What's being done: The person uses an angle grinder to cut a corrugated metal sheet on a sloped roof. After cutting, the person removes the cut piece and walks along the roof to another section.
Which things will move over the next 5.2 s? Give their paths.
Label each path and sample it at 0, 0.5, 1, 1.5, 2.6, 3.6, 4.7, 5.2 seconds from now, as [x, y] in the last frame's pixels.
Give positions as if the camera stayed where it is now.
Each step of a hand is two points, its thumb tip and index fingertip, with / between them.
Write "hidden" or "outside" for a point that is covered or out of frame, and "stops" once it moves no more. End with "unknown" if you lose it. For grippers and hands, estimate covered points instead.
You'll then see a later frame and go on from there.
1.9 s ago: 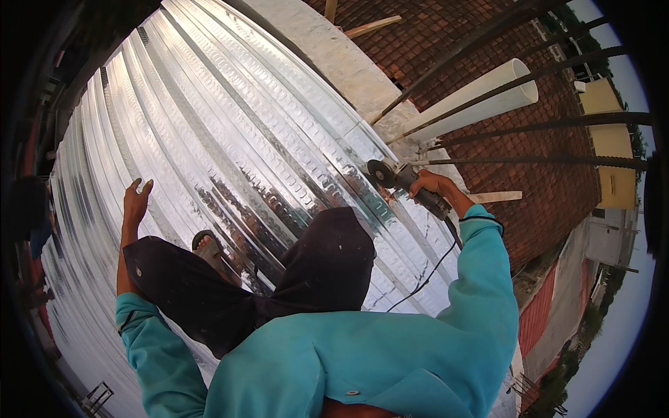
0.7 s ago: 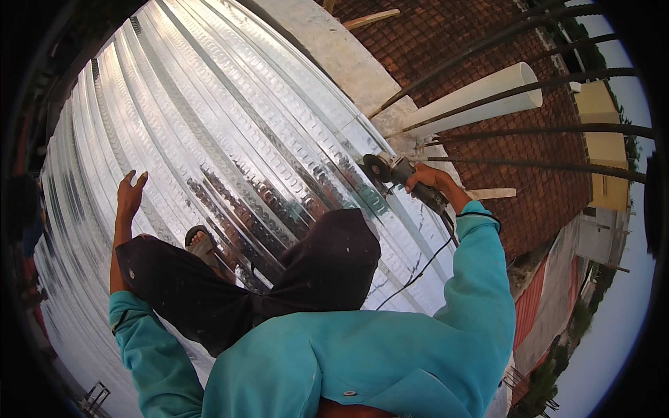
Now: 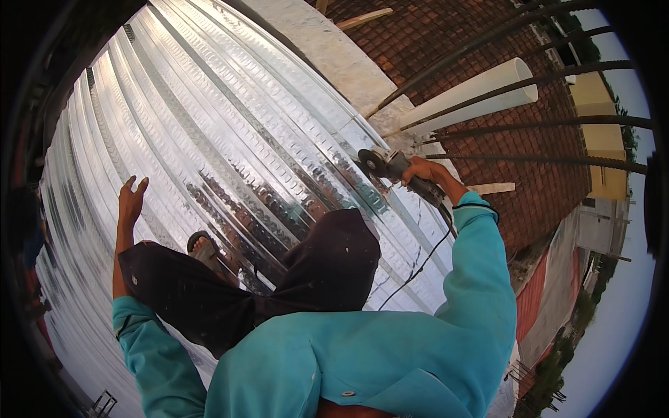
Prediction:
corded angle grinder: [400, 170] [396, 168] [398, 169] [395, 166] [391, 163] [388, 159] [383, 152] [384, 154]
right hand: [404, 183]/[403, 179] [401, 178]/[402, 175] [402, 182]/[403, 178] [399, 178]/[399, 172] [396, 173]/[396, 166] [392, 167]/[395, 167] [389, 162]/[389, 163] [388, 162]/[390, 159]

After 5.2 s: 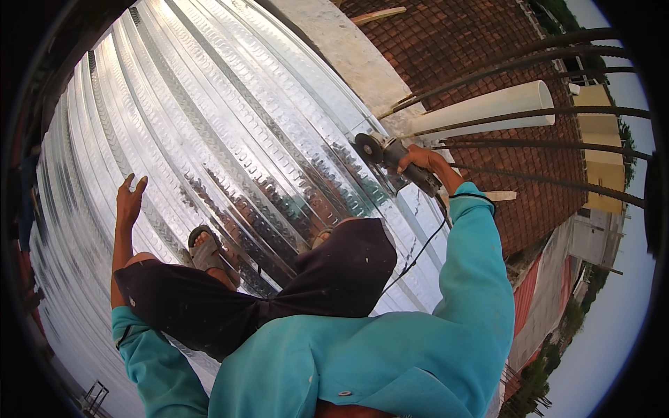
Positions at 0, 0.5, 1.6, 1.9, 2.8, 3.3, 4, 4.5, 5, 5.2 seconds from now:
corded angle grinder: [397, 159] [396, 157] [393, 156] [392, 151] [387, 147] [389, 149] [394, 150] [443, 268] [436, 277] [443, 272]
left hand: [145, 179]/[131, 175] [145, 179]/[132, 176] [144, 185]/[131, 180] [144, 181]/[131, 177] [144, 183]/[131, 179] [146, 180]/[132, 177] [144, 180]/[130, 176] [194, 136]/[188, 134] [399, 281]/[420, 265] [391, 285]/[415, 269]
right hand: [402, 168]/[403, 164] [399, 164]/[398, 166] [395, 165]/[395, 166] [394, 160]/[393, 162] [391, 157]/[391, 158] [394, 159]/[392, 161] [396, 160]/[394, 160] [438, 277]/[435, 268] [434, 276]/[428, 272] [441, 268]/[436, 265]

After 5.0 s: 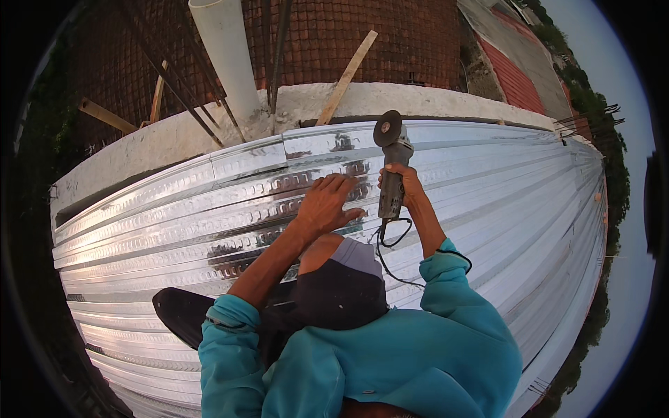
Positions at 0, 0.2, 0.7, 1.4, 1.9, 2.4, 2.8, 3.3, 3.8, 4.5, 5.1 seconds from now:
corded angle grinder: [394, 163] [392, 153] [394, 160] [425, 215] [425, 215] [425, 217] [427, 221] [423, 221] [423, 219] [428, 225] [430, 229]
left hand: [359, 212]/[355, 182] [366, 218]/[364, 185] [377, 212]/[374, 188] [267, 153]/[263, 139] [262, 148]/[263, 140] [266, 161]/[267, 155] [266, 156]/[264, 147] [260, 162]/[261, 150] [266, 155]/[264, 147] [265, 152]/[261, 144] [264, 159]/[262, 146]
right hand: [389, 165]/[384, 168] [385, 154]/[381, 157] [384, 160]/[381, 162] [427, 212]/[421, 210] [428, 212]/[420, 213] [428, 215]/[420, 216] [429, 216]/[421, 217] [424, 221]/[418, 220] [424, 218]/[418, 219] [429, 225]/[421, 225] [430, 229]/[422, 230]

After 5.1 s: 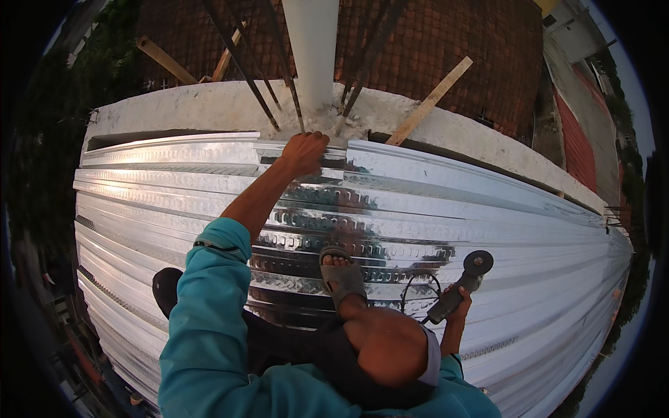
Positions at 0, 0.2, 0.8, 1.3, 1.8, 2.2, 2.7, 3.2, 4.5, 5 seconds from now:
corded angle grinder: [462, 286] [460, 285] [457, 289] [475, 283] [470, 283] [468, 278] [466, 281] [461, 279] [475, 278] [475, 278]
left hand: [318, 161]/[320, 147] [314, 164]/[320, 149] [319, 153]/[326, 141] [319, 152]/[324, 140] [329, 156]/[325, 145] [330, 156]/[330, 144] [332, 157]/[330, 144] [333, 156]/[329, 144] [316, 158]/[315, 152] [321, 166]/[323, 146]
right hand: [462, 287]/[454, 285] [461, 284]/[453, 282] [459, 294]/[448, 286] [484, 285]/[478, 275] [481, 277]/[475, 272] [473, 271]/[468, 270] [473, 274]/[466, 270] [473, 267]/[491, 267] [362, 160]/[374, 147] [338, 158]/[344, 133]

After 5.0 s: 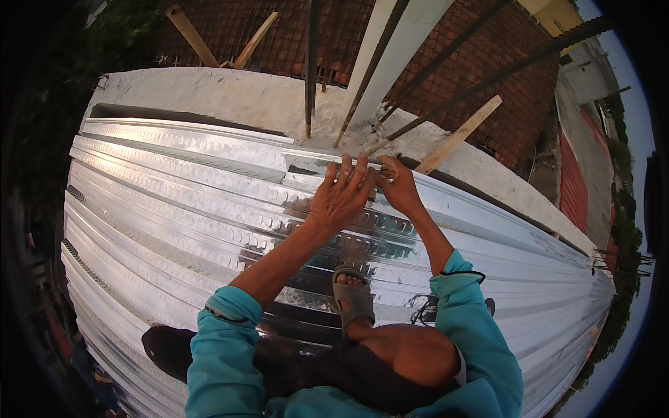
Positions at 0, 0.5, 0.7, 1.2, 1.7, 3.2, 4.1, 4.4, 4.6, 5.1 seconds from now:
small rectangular metal sheet piece: [330, 169] [326, 166] [322, 168] [326, 168] [332, 166] [303, 199] [323, 166] [328, 162] [284, 159] [335, 167]
left hand: [358, 188]/[366, 168] [335, 214]/[345, 199] [335, 220]/[344, 206] [333, 227]/[339, 216] [272, 269]/[284, 253] [278, 294]/[279, 284] [286, 306]/[288, 293] [238, 316]/[239, 301] [185, 354]/[186, 339] [175, 353]/[177, 341]
right hand: [372, 181]/[379, 156] [326, 200]/[327, 183] [325, 186]/[332, 186] [347, 171]/[355, 176] [374, 155]/[390, 144] [336, 219]/[341, 218] [359, 158]/[370, 153] [366, 159]/[376, 149] [306, 146]/[307, 135] [374, 167]/[379, 153]

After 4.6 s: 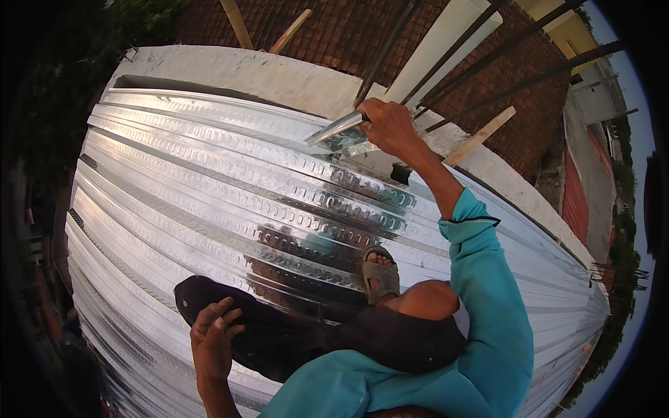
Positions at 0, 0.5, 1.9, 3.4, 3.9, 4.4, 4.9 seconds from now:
small rectangular metal sheet piece: [342, 134] [376, 151] [313, 148] [370, 150] [323, 120] [368, 140] [323, 129]
left hand: [221, 319]/[222, 303] [205, 319]/[207, 307] [222, 302]/[224, 290] [216, 302]/[217, 292] [216, 306]/[217, 294] stops
right hand: [363, 125]/[365, 115] [411, 154]/[415, 143] [321, 131]/[312, 127] [408, 140]/[410, 131] [341, 99]/[334, 83] [405, 131]/[406, 110] [324, 93]/[316, 85]

